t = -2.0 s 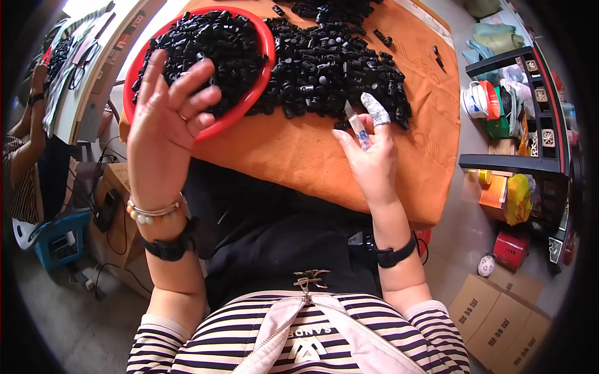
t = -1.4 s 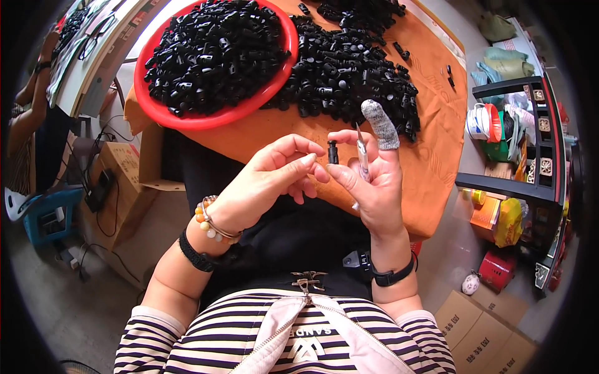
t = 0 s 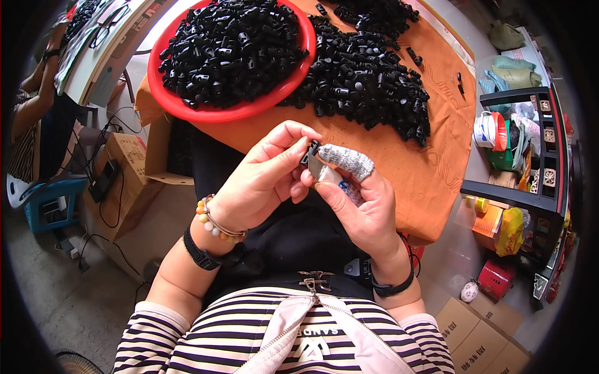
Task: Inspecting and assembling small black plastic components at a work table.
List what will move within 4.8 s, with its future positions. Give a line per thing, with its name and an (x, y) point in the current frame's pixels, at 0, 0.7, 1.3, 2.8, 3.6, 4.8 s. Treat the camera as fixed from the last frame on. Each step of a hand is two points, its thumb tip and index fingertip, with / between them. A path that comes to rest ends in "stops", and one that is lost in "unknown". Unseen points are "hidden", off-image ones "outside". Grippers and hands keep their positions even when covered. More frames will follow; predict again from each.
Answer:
small knife with wrapped handle: (329, 177) (327, 178) (326, 178) (417, 138) (367, 156) (330, 174)
small black plastic component: hidden hidden hidden hidden (334, 169) (313, 148)
left hand: (301, 139)/(315, 136) (296, 145)/(314, 142) (295, 145)/(313, 142) (231, 81)/(249, 53) (331, 153)/(348, 149) (301, 137)/(316, 136)
right hand: (324, 185)/(325, 155) (322, 190)/(321, 160) (321, 192)/(322, 163) (408, 139)/(433, 120) (347, 168)/(371, 112) (324, 185)/(326, 153)

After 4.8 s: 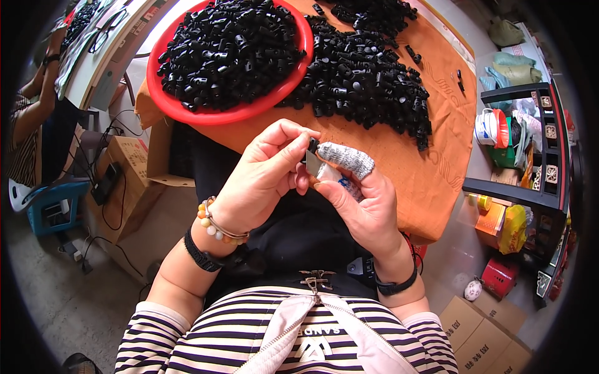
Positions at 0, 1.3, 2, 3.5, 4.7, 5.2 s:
small knife with wrapped handle: (328, 174) (328, 175) (366, 163) (360, 157) (338, 179) (335, 181)
small black plastic component: hidden hidden hidden (328, 164) (316, 158) (312, 160)
left hand: (299, 137)/(314, 137) (294, 138)/(312, 140) (194, 54)/(219, 33) (317, 155)/(334, 146) (309, 155)/(322, 140) (304, 157)/(318, 143)
right hand: (323, 186)/(325, 154) (323, 186)/(326, 149) (349, 168)/(358, 137) (343, 172)/(356, 122) (337, 185)/(334, 154) (334, 188)/(332, 158)

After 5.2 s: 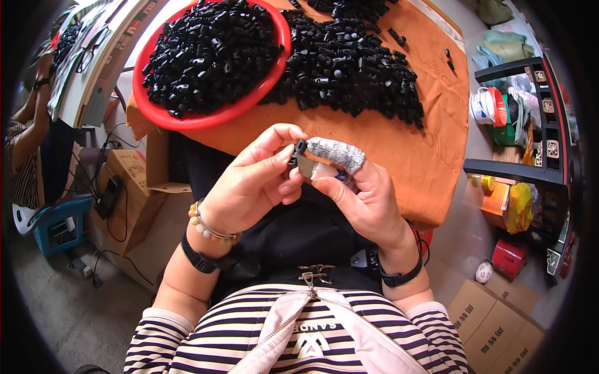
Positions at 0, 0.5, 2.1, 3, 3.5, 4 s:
small knife with wrapped handle: (323, 172) (326, 173) (315, 179) (308, 180) stops
small black plastic component: (297, 153) (299, 154) (276, 152) (284, 155) stops
left hand: (287, 151)/(302, 135) (289, 153)/(306, 137) (261, 128)/(286, 145) (272, 133)/(288, 145) (269, 134)/(287, 142) (277, 140)/(291, 144)
right hand: (322, 180)/(317, 149) (324, 182)/(319, 151) (311, 191)/(308, 162) (302, 190)/(303, 151) (302, 185)/(306, 145) (304, 185)/(310, 146)

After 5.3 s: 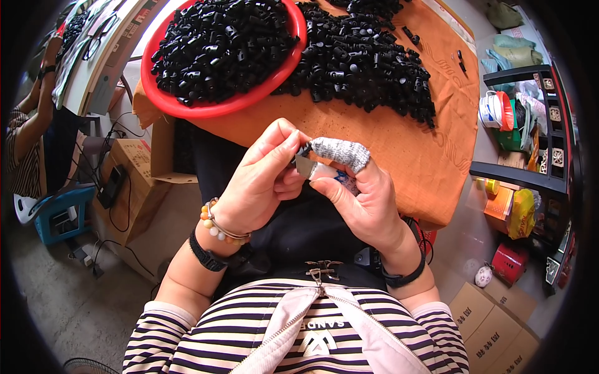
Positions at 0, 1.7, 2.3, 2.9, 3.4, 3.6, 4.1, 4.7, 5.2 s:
right hand: (320, 179)/(322, 149) (318, 182)/(322, 143) (316, 187)/(331, 134) (314, 180)/(322, 148) (314, 181)/(317, 153) stops

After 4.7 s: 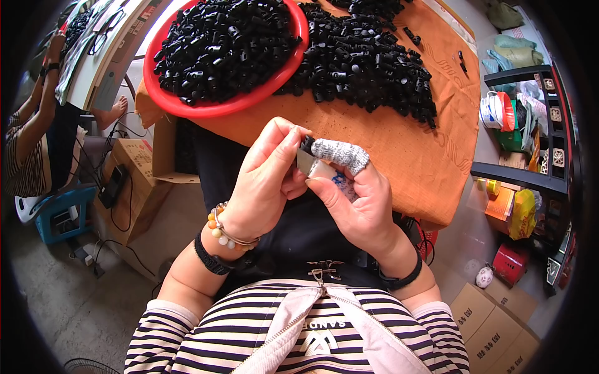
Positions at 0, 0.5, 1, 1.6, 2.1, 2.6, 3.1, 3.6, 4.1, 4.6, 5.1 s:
small knife with wrapped handle: (323, 170) (322, 170) (337, 153) (336, 142) (392, 137) (442, 130) (443, 138) (369, 155) (359, 149) (338, 159) (336, 160)
small black plastic component: (306, 145) (306, 146) (300, 145) (316, 153) (254, 100) hidden hidden hidden hidden hidden hidden
small black plastic component: hidden hidden hidden hidden hidden hidden (428, 127) (337, 161) (312, 135) stops
left hand: (292, 134)/(304, 139) (293, 134)/(305, 139) (290, 132)/(304, 135) (305, 136)/(317, 143) (242, 103)/(257, 82) (182, 52)/(205, 28) (290, 124)/(307, 111) (324, 143)/(337, 142) (299, 126)/(314, 124) (299, 123)/(313, 124) (304, 126)/(320, 122)
right hand: (315, 180)/(320, 150) (317, 180)/(322, 150) (335, 170)/(339, 131) (324, 151)/(332, 112) (374, 134)/(390, 108) (432, 127)/(450, 115) (426, 135)/(447, 118) (349, 171)/(364, 114) (357, 161)/(352, 122) (331, 167)/(332, 137) (329, 169)/(332, 141)

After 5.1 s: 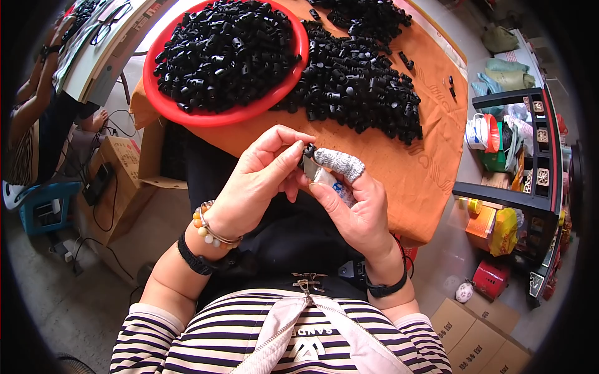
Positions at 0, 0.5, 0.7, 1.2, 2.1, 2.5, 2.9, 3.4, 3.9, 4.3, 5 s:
small knife with wrapped handle: (325, 179) (323, 180) (323, 180) (320, 182) (323, 181) (337, 175) (343, 156) (339, 161) (340, 164) (335, 180) (398, 156)
small black plastic component: (308, 152) (309, 152) (309, 153) (306, 153) (307, 155) (304, 159) (310, 164) (306, 159) (317, 163) (318, 166) hidden
left hand: (298, 144)/(312, 141) (296, 149)/(312, 144) (296, 146)/(310, 144) (293, 148)/(309, 142) (293, 150)/(309, 145) (295, 149)/(311, 145) (298, 153)/(311, 151) (295, 149)/(316, 141) (305, 166)/(324, 149) (325, 183)/(329, 149) (201, 63)/(199, 40)
right hand: (317, 187)/(322, 160) (315, 188)/(318, 160) (315, 187)/(318, 159) (313, 189)/(318, 160) (315, 188)/(319, 163) (324, 186)/(329, 156) (332, 158)/(336, 130) (328, 167)/(333, 137) (326, 166)/(327, 136) (336, 157)/(322, 140) (380, 150)/(389, 132)

